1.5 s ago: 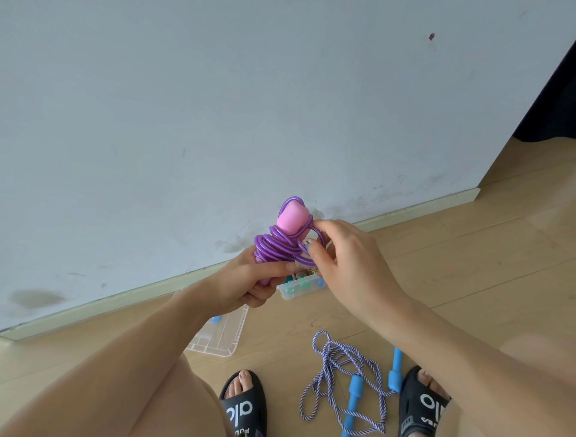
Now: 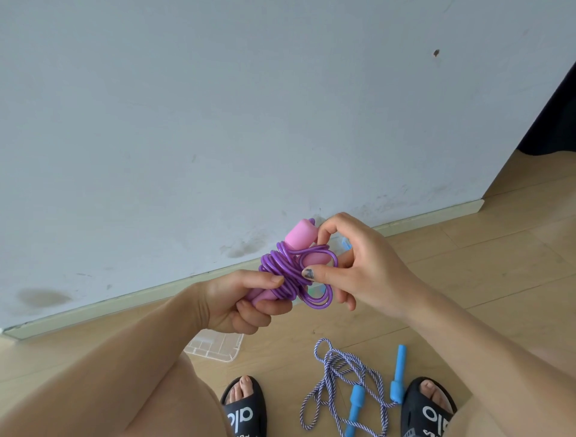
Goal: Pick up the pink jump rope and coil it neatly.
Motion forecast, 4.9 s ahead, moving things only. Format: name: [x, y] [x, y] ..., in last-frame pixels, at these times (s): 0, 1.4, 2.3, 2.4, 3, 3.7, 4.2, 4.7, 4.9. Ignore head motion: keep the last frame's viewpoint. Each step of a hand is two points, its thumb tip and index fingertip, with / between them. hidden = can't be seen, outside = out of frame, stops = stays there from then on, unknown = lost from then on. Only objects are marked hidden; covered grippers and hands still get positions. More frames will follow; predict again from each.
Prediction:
pink jump rope with purple cord: [289, 268] [298, 244] [299, 242] [299, 244] [291, 239] [293, 248] [294, 244] [278, 222] [269, 220]
left hand: [286, 284]/[275, 299] [310, 256]/[292, 277] [318, 263]/[293, 275] [317, 264]/[293, 276] [307, 260]/[283, 277] [299, 265]/[279, 293] [305, 265]/[298, 270] [289, 232]/[285, 246] [273, 220]/[276, 230]
right hand: [311, 269]/[326, 246] [328, 236]/[335, 237] [329, 229]/[337, 238] [330, 237]/[337, 238] [322, 227]/[326, 229] [317, 234]/[333, 237] [324, 233]/[335, 238] [331, 229]/[330, 231] [333, 245]/[333, 247]

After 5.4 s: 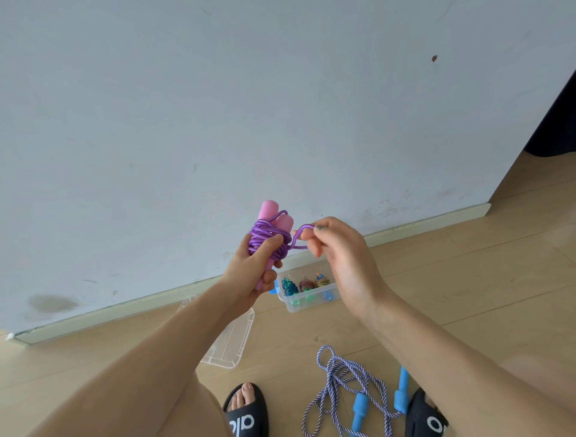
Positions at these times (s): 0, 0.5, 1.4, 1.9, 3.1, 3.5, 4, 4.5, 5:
pink jump rope with purple cord: [270, 238] [281, 237] [293, 238] [299, 241] [303, 254] [299, 261] [300, 256] [317, 297] [322, 296]
left hand: [282, 237]/[278, 241] [284, 239]/[280, 242] [302, 250]/[291, 240] [307, 260]/[294, 235] [310, 275]/[296, 242] [298, 280]/[290, 242] [303, 276]/[294, 239] [307, 311]/[310, 275] [316, 310]/[312, 278]
right hand: [312, 228]/[310, 248] [326, 218]/[344, 234] [334, 205]/[322, 210] [316, 236]/[332, 225] [320, 242]/[339, 237] [317, 258]/[337, 251] [332, 236]/[347, 241] [307, 252]/[318, 265] [305, 232]/[328, 243]

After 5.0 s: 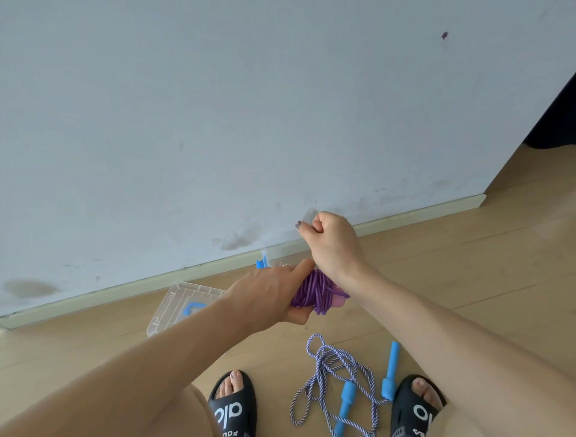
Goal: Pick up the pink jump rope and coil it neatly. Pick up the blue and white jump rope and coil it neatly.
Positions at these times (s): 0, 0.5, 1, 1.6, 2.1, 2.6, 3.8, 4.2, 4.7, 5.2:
pink jump rope with purple cord: [315, 290] [320, 278] [317, 276] [282, 228] [310, 234] [321, 255] [327, 253] stops
blue and white jump rope: [341, 381] [341, 381] [341, 381] [341, 381] [341, 381] [341, 381] [344, 398] [348, 382] [336, 311] [306, 283]
left hand: [308, 304]/[305, 270] [335, 294]/[317, 264] [323, 289]/[309, 269] [287, 222]/[281, 236] [307, 225]/[306, 242] [315, 276]/[308, 278] [352, 405]/[340, 391] [346, 351]/[343, 352] [340, 258]/[338, 278] [300, 286]/[295, 276]
right hand: [299, 222]/[324, 235] [290, 226]/[315, 235] [295, 210]/[312, 229] [313, 190]/[325, 188] [303, 224]/[307, 228] [320, 257]/[329, 251] [388, 378]/[383, 371] [392, 362]/[386, 362] [334, 283]/[334, 288] [331, 283]/[323, 271]

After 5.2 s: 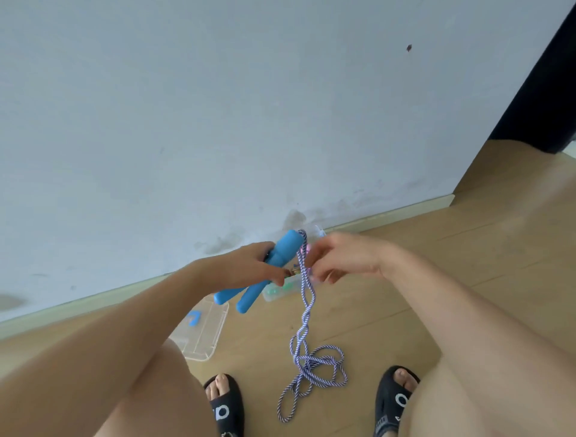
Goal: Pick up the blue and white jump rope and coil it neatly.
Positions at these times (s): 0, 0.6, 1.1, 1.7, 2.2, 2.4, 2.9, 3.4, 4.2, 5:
blue and white jump rope: [290, 279] [282, 267] [273, 268] [278, 253] [249, 222] [252, 246] [292, 288] [297, 280] [281, 274] [257, 239]
left hand: [284, 280]/[278, 271] [237, 273]/[245, 269] [249, 268]/[236, 262] [246, 257]/[243, 248] [232, 242]/[224, 251] [223, 257]/[218, 261] [235, 295]/[243, 286] [257, 280]/[254, 273] [246, 270]/[249, 263] [232, 242]/[225, 242]
right hand: [313, 276]/[305, 265] [277, 267]/[275, 259] [258, 248]/[266, 257] [270, 229]/[271, 248] [290, 230]/[291, 244] [267, 284]/[279, 300] [265, 259]/[280, 268] [270, 242]/[286, 254] [263, 245]/[302, 253] [270, 267]/[278, 292]

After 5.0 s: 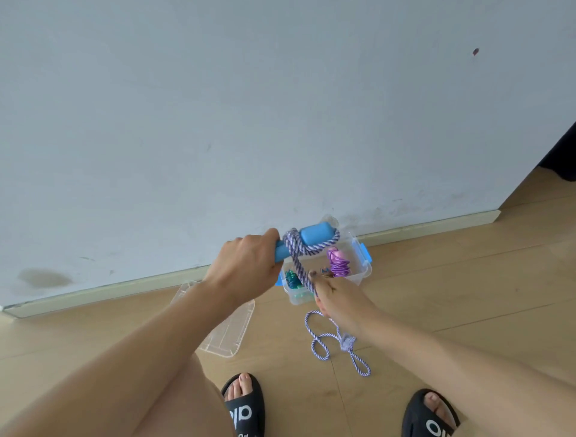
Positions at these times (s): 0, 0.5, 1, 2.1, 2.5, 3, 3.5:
blue and white jump rope: [296, 244] [327, 295] [296, 248] [311, 263] [295, 272] [325, 295] [291, 250]
left hand: [276, 247]/[269, 246] [291, 287]/[299, 280] [281, 256]/[270, 254] [300, 274]/[289, 249] [266, 267]/[268, 253] [288, 304]/[295, 281] [281, 259]/[269, 241]
right hand: [312, 276]/[320, 303] [305, 243]/[353, 248] [307, 273]/[310, 298] [312, 282]/[317, 284] [285, 299]/[317, 321] [297, 235]/[339, 250] [305, 290]/[310, 315]

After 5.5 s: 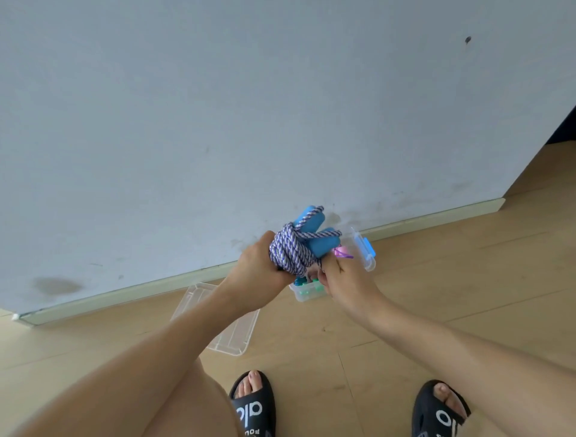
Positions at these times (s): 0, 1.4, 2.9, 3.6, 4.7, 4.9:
blue and white jump rope: [295, 247] [296, 249] [304, 244] [295, 243] [300, 235] [296, 234]
left hand: [293, 270]/[284, 253] [325, 272]/[310, 247] [309, 238]/[307, 238] [306, 236]/[293, 240] [323, 240]/[288, 229] [321, 239]/[284, 230]
right hand: [323, 252]/[322, 275] [314, 246]/[310, 272] [313, 254]/[328, 237] [310, 247]/[316, 247] [318, 230]/[322, 232] [316, 231]/[316, 231]

